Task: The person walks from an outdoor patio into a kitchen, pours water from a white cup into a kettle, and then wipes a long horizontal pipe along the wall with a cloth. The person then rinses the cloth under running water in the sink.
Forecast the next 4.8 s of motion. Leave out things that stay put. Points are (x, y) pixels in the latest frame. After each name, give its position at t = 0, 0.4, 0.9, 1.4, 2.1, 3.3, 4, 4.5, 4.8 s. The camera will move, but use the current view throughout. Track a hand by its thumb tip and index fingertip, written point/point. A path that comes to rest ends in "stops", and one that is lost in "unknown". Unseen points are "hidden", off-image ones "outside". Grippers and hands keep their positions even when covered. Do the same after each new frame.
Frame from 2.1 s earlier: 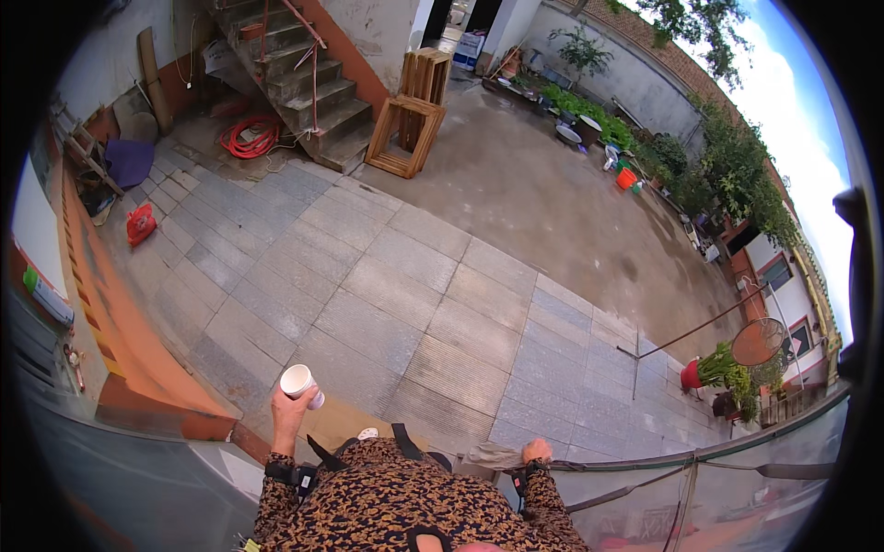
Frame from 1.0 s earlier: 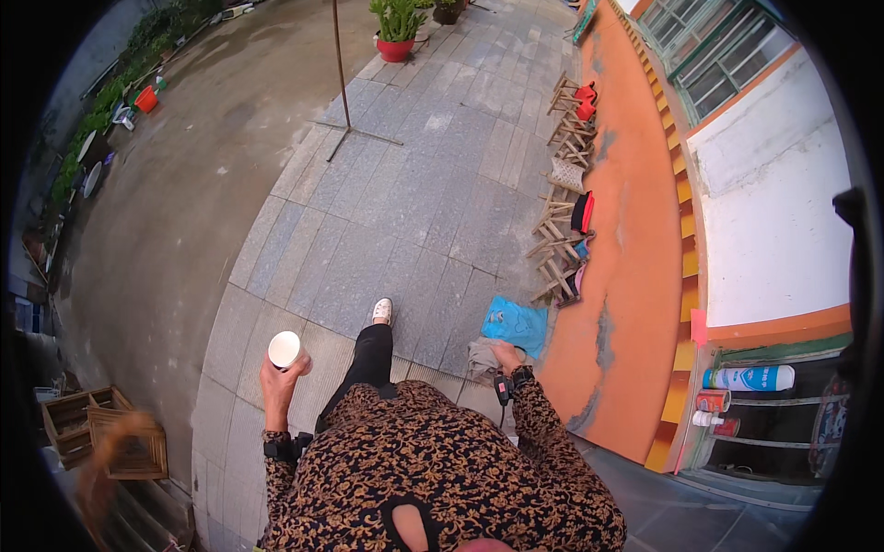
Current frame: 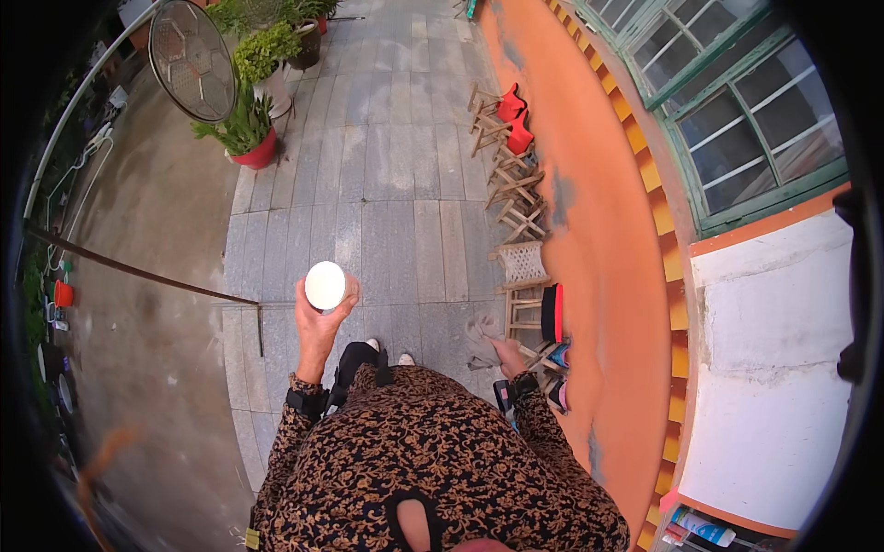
white paper cup: (327, 287) (355, 106) (376, 25) outside outside outside outside outside outside
gray cloth: (482, 341) (388, 139) (394, 52) outside outside outside outside outside outside
left hand: (358, 309)/(328, 287) (368, 112)/(355, 103) (380, 30)/(371, 24) outside outside outside outside outside outside
right hand: (486, 342)/(482, 340) (402, 120)/(390, 125) (402, 43)/(394, 46) outside outside outside outside outside outside

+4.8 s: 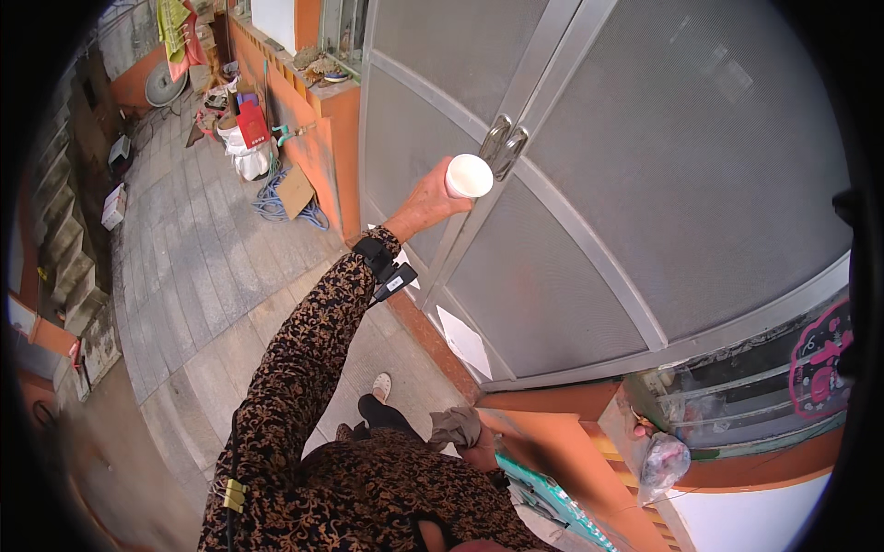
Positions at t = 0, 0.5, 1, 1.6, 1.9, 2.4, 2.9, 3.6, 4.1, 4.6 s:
white paper cup: (467, 178) (400, 192) (222, 256) (370, 160) (357, 162) (450, 123) (505, 114) (568, 101) (618, 116) (652, 131)
gray cloth: (454, 428) (456, 361) (430, 330) (396, 226) (408, 202) (478, 230) (507, 187) (550, 153) (616, 154) (652, 147)
gray metal-framed screen door: (435, 117) (415, 114) (261, 116) (261, 116) (261, 116) (261, 116) hidden hidden hidden hidden
left hand: (469, 201)/(462, 166) (399, 210)/(408, 184) (228, 265)/(233, 231) (369, 171)/(375, 157) (358, 173)/(362, 162) (452, 129)/(453, 126) (505, 119)/(505, 116) (568, 105)/(571, 102) (617, 119)/(620, 116) (652, 132)/(653, 132)
right hand: (463, 424)/(462, 406) (478, 363)/(471, 353) (449, 321)/(443, 312) (405, 210)/(403, 212) (425, 190)/(422, 195) (485, 216)/(484, 215) (509, 175)/(509, 178) (555, 145)/(558, 153) (623, 146)/(622, 151) (662, 144)/(658, 144)

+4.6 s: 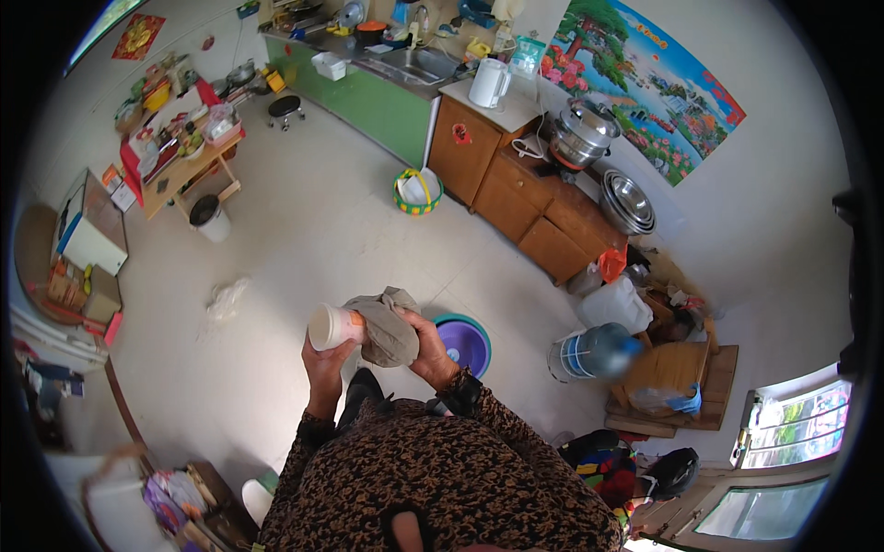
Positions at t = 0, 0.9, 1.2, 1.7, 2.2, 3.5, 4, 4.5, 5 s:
white paper cup: (334, 327) (410, 132) (420, 108) (417, 99) (464, 80) (470, 85) stops
gray cloth: (385, 327) (431, 162) (484, 138) (507, 130) stops
white electric kettle: (489, 83) (489, 83) (489, 83) (489, 83) (491, 81) (488, 65) (492, 66) stops
left hand: (352, 339)/(333, 316) (406, 130)/(413, 135) (420, 109)/(419, 111) (424, 102)/(417, 101) (465, 84)/(460, 78) (470, 91)/(465, 81) stops
right hand: (400, 308)/(379, 304) (427, 153)/(430, 146) (485, 126)/(492, 130) (517, 101)/(526, 108) (516, 88)/(512, 93) (508, 61)/(513, 66) (511, 61)/(515, 67) stops

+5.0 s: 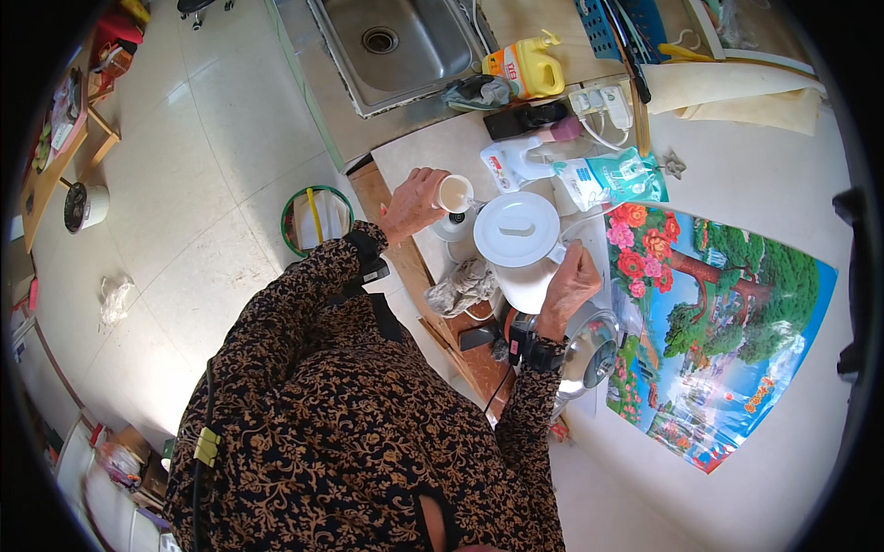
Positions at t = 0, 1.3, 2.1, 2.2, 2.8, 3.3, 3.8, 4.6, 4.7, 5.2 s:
white paper cup: (453, 193) (460, 182) (388, 185) (389, 187) (419, 206) (426, 217) (439, 246) (339, 188) (308, 171) (185, 94)
white electric kettle: (521, 246) (532, 227) (522, 215) (526, 216) (577, 245) stops
left hand: (443, 210)/(447, 178) (448, 204)/(451, 169) (369, 207)/(358, 167) (367, 209)/(357, 168) (382, 218)/(375, 176) (381, 224)/(379, 180) (394, 244)/(396, 202) (330, 214)/(314, 172) (311, 200)/(293, 162) (229, 117)/(194, 100)
right hand: (577, 243)/(570, 264) (587, 242)/(577, 258) (557, 247)/(548, 237) (556, 250)/(546, 240) (541, 263)/(524, 273) (467, 271)/(504, 267) (458, 287)/(475, 287) (407, 382)/(409, 385) (419, 369)/(421, 372) (448, 267)/(453, 268)

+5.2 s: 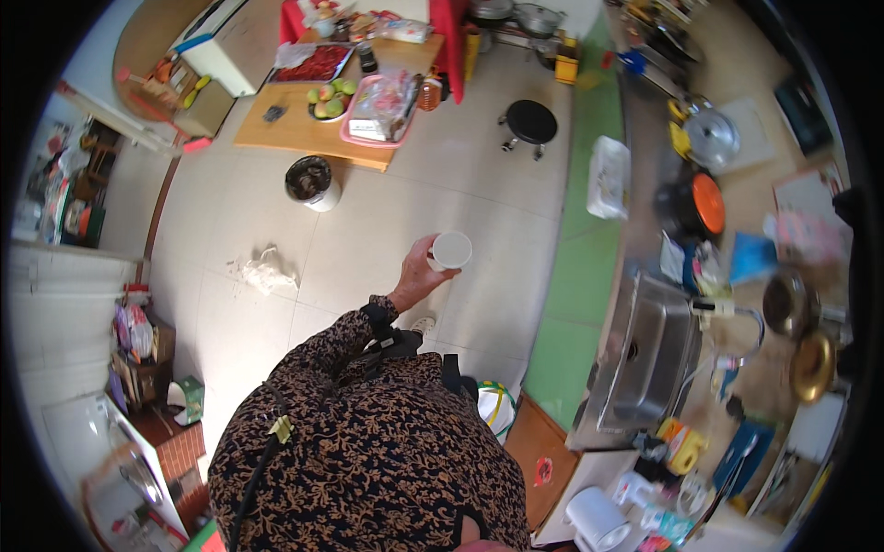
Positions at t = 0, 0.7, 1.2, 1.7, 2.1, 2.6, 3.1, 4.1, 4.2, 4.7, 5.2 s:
white paper cup: (450, 251) (342, 171) (331, 172) (336, 175) (334, 172) (334, 172) (334, 172) hidden hidden hidden hidden
gray cloth: hidden (573, 398) (582, 411) (583, 367) (600, 335) (617, 273) (600, 104) (639, 55) (654, 63) (689, 67) (656, 35)
left hand: (457, 270)/(444, 238) (364, 195)/(339, 194) (352, 203)/(330, 216) (358, 208)/(330, 218) (356, 268)/(322, 267) (434, 282)/(426, 287) (572, 116)/(583, 122) (609, 77)/(615, 86) (627, 81)/(632, 90) (666, 80)/(670, 87) (630, 22)/(634, 32)
right hand: (514, 466)/(517, 469) (578, 424)/(585, 424) (593, 447)/(602, 444) (601, 404)/(605, 406) (608, 371)/(612, 374) (612, 301)/(614, 302) (594, 126)/(598, 109) (643, 56)/(642, 50) (650, 65)/(647, 56) (687, 85)/(678, 64) (652, 53)/(645, 57)

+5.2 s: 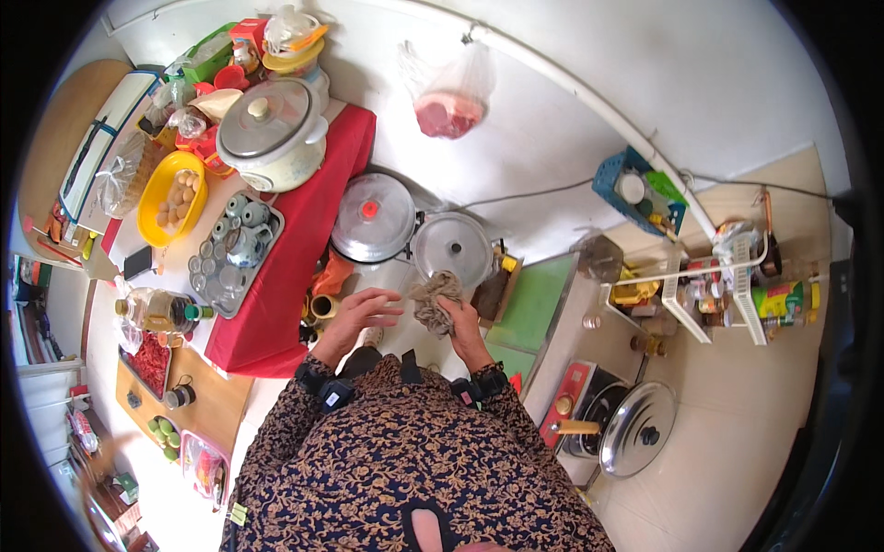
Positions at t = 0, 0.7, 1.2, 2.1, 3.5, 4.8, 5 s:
gray cloth: (437, 302) (515, 216) (631, 127) (602, 100) (676, 135) (749, 241) (742, 216)
left hand: (381, 299)/(396, 298) (354, 281)/(363, 298) (356, 282)/(358, 288) (331, 288)/(337, 295) (356, 206)/(363, 214) (352, 245)/(357, 252) (356, 245)/(362, 253)
right hand: (439, 299)/(433, 290) (517, 218)/(518, 204) (623, 139)/(642, 139) (601, 127)/(616, 102) (671, 154)/(680, 136) (756, 261)/(765, 245) (741, 239)/(750, 224)

